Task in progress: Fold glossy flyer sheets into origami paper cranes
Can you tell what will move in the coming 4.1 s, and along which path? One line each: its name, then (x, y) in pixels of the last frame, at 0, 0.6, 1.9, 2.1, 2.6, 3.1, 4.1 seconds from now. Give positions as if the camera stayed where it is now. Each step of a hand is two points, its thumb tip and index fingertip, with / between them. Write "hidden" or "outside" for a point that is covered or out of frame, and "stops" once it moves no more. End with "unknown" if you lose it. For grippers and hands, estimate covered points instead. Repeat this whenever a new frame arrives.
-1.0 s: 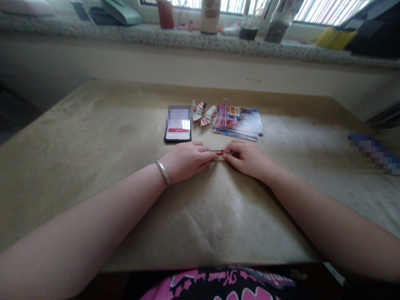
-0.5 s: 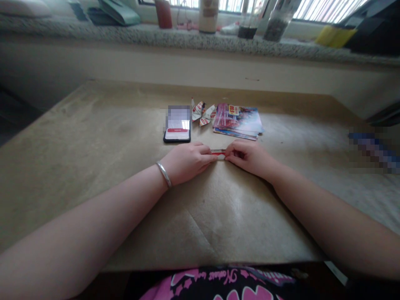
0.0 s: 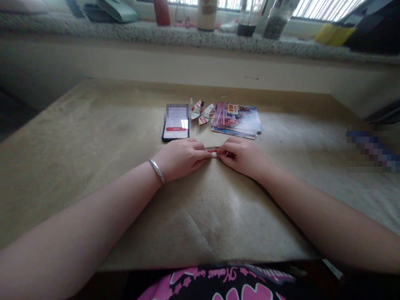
left hand: (207, 160)/(212, 156) (208, 160)/(209, 157) (206, 160)/(212, 158) (206, 160)/(210, 159) (206, 161)/(208, 159) (198, 160)/(201, 161) (199, 160)/(200, 160)
right hand: (221, 155)/(218, 156) (220, 155)/(218, 158) (222, 157)/(218, 158) (222, 156)/(219, 158) (223, 157)/(220, 158) (229, 157)/(225, 158) (221, 158)/(215, 154)

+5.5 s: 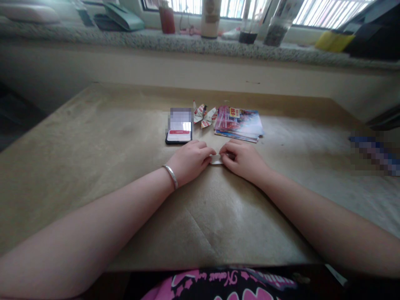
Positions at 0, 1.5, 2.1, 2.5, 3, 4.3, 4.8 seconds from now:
left hand: (210, 158)/(213, 157) (212, 158)/(208, 160) (211, 158)/(206, 161) (211, 159)/(205, 162) (210, 159)/(206, 161) (205, 158)/(205, 158) (206, 159)/(211, 156)
right hand: (223, 155)/(220, 158) (219, 160)/(220, 161) (221, 159)/(221, 161) (226, 160)/(228, 162) (236, 162)/(236, 163) (224, 157)/(225, 160) (224, 157)/(226, 159)

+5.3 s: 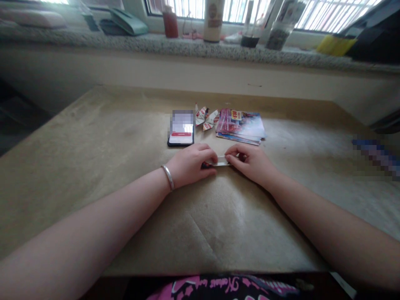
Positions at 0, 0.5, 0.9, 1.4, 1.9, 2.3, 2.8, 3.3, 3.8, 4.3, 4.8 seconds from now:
left hand: (213, 170)/(214, 165) (212, 162)/(213, 161) (211, 160)/(213, 160) (211, 160)/(212, 160) (212, 164)/(213, 166) (214, 164)/(212, 166) (215, 169)/(214, 171) stops
right hand: (227, 158)/(227, 158) (225, 158)/(225, 158) (224, 157)/(224, 158) (222, 160)/(221, 159) (222, 163)/(225, 165) (224, 166)/(227, 169) (229, 162)/(225, 164) (228, 164)/(224, 165) (226, 163)/(222, 160) (223, 165)/(221, 159) (225, 166)/(223, 166)

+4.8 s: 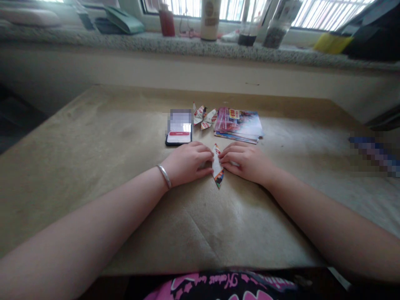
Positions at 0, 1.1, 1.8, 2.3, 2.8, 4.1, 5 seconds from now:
left hand: (213, 170)/(212, 164) (214, 170)/(213, 164) (217, 167)/(211, 168) (214, 166)/(210, 168) (217, 165)/(210, 164) (214, 160)/(210, 164) (216, 159)/(209, 161)

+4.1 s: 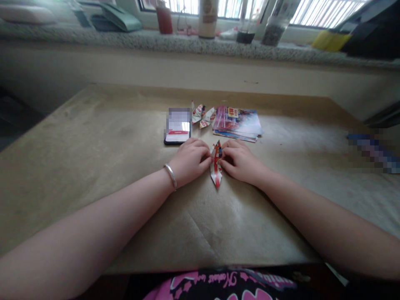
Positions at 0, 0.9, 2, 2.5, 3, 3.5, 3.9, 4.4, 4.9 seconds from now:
left hand: (212, 158)/(209, 162) (214, 158)/(207, 160) (215, 158)/(214, 158) (206, 161)/(215, 160) (204, 164)/(213, 163) (201, 167)/(215, 164) (204, 165)/(214, 165) (204, 166)/(216, 162) (206, 164)/(218, 163)
right hand: (219, 161)/(222, 164) (218, 157)/(223, 161) (218, 159)/(221, 162) (219, 162)/(221, 162) (223, 163)/(217, 163) (228, 165)/(217, 164) (230, 166)/(218, 166) (227, 165)/(219, 162) (226, 158)/(220, 152)

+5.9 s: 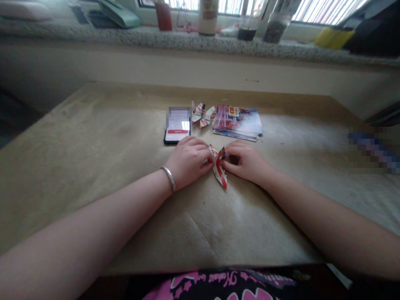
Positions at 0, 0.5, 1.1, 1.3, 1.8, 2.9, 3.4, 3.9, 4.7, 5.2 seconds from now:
left hand: (213, 163)/(211, 162) (212, 161)/(209, 163) (214, 160)/(210, 156) (215, 161)/(213, 159) (215, 161)/(215, 159) (218, 162)/(213, 159) (218, 161)/(220, 151) (219, 164)/(214, 156) (219, 165)/(219, 159) (216, 161)/(215, 163)
right hand: (222, 162)/(224, 165) (219, 160)/(222, 164) (219, 158)/(224, 162) (220, 158)/(224, 161) (220, 158)/(219, 156) (220, 160)/(219, 155) (221, 159)/(223, 155) (221, 162)/(221, 158) (221, 163)/(223, 163) (223, 163)/(224, 164)

